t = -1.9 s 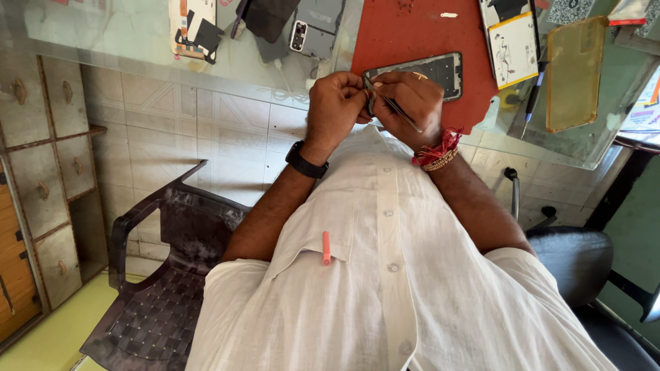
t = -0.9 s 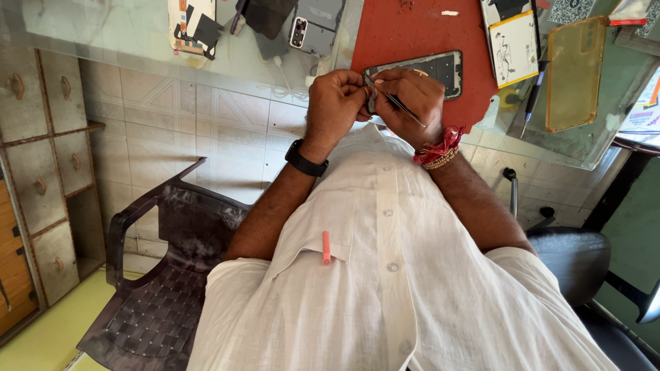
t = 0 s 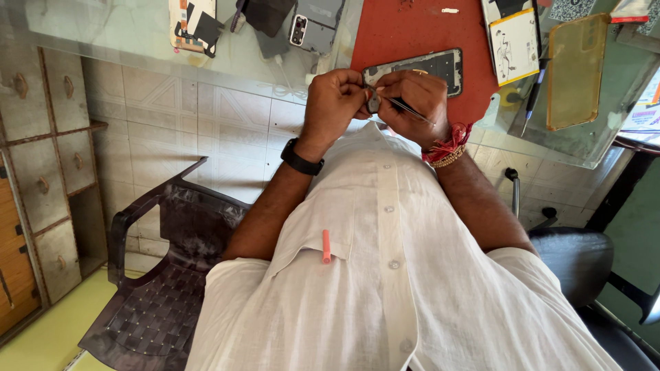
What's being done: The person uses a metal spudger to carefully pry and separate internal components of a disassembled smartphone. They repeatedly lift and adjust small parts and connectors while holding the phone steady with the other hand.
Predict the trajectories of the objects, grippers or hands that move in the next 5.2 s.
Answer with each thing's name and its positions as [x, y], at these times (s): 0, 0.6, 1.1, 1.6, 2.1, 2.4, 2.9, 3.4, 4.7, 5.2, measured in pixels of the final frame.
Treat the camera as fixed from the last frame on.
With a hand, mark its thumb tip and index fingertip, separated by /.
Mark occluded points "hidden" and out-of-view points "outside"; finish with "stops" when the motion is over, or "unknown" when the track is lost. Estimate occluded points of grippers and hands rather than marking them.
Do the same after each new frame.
disassembled smartphone frame: [414, 80] [412, 80] [413, 82] [414, 86] [419, 89] stops
thin metal spudger tool: [408, 109] [414, 106] [411, 98] [409, 114] [410, 131] [412, 134] [415, 130] stops
left hand: [366, 88]/[369, 85] [368, 103]/[366, 83] [367, 108]/[365, 88] [366, 93]/[368, 93] [369, 97]/[374, 97] stops
right hand: [379, 95]/[386, 93] [384, 105]/[390, 102] [383, 88]/[384, 85] [379, 92]/[387, 92] [382, 107]/[391, 109] [386, 107]/[394, 111] [393, 102]/[400, 106] [388, 108]/[397, 112] [387, 104]/[395, 108] [388, 102]/[396, 103]

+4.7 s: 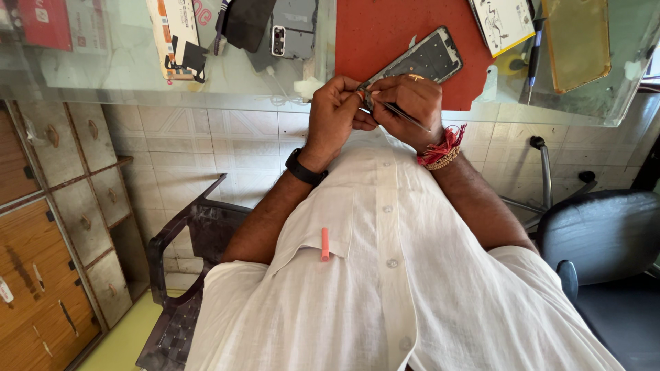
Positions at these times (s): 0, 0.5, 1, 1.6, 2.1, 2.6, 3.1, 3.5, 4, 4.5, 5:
thin metal spudger tool: [406, 115] [405, 113] [408, 109] [411, 111] [418, 101] [407, 118] [405, 118] [404, 118] [410, 110] stops
right hand: [373, 96]/[381, 98] [374, 94]/[381, 93] [380, 89]/[385, 88] [387, 84]/[392, 85] [397, 75]/[404, 78] [375, 97]/[384, 99] [373, 96]/[382, 99] [373, 97]/[381, 98] [385, 86]/[390, 86] [385, 88]/[389, 88] [378, 91]/[385, 91]

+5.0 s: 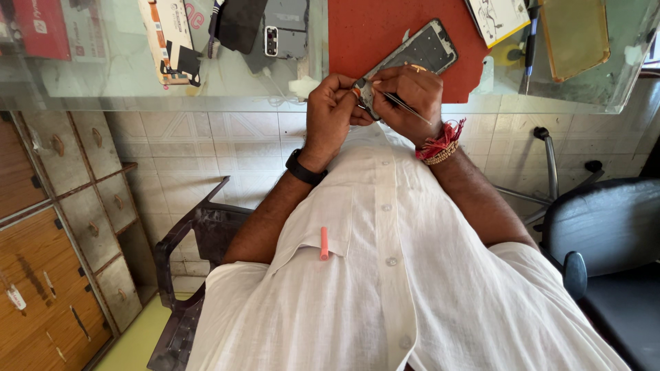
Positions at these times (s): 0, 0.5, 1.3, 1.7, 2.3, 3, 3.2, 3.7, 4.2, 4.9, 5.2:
right hand: [375, 87]/[380, 87] [375, 87]/[381, 87] [375, 87]/[380, 87] [378, 85]/[381, 84] [381, 81]/[386, 82] [385, 78]/[390, 79] [387, 74]/[393, 76] [375, 86]/[381, 86] [373, 89]/[379, 89] [384, 75]/[390, 76] [382, 81]/[391, 79]

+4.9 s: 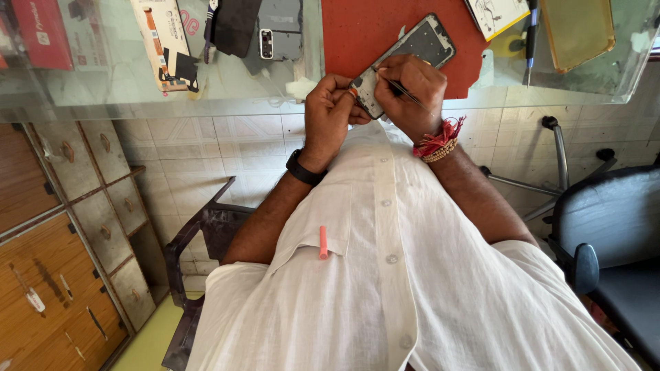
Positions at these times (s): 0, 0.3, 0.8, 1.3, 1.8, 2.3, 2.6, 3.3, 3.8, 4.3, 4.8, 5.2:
thin metal spudger tool: [405, 94] [410, 99] [415, 107] [414, 106] [412, 99] [415, 99] [412, 102] [413, 99] [415, 99] [413, 100] [416, 99] [419, 100]
left hand: [349, 92]/[356, 87] [354, 93]/[357, 79] [365, 82]/[373, 75] [364, 83]/[371, 81] stops

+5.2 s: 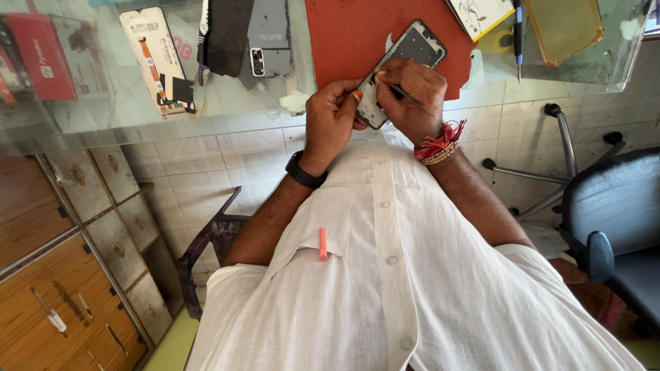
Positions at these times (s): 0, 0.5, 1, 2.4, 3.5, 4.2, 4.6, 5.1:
disassembled smartphone frame: [399, 74] [400, 74] [399, 73] [394, 62] stops
thin metal spudger tool: [411, 100] [423, 87] [427, 94] [405, 97] [415, 83] [415, 82] [416, 83] [417, 75]
left hand: [356, 91]/[364, 83] [357, 91]/[365, 83] [358, 88]/[364, 82] [354, 88]/[361, 79] [357, 86]/[362, 68] stops
right hand: [381, 77]/[385, 77] [392, 64]/[396, 66] [390, 75]/[398, 71] [373, 84]/[378, 82] [382, 69]/[386, 68] [382, 69]/[385, 67] [382, 70]/[386, 69] [382, 64]/[385, 61]

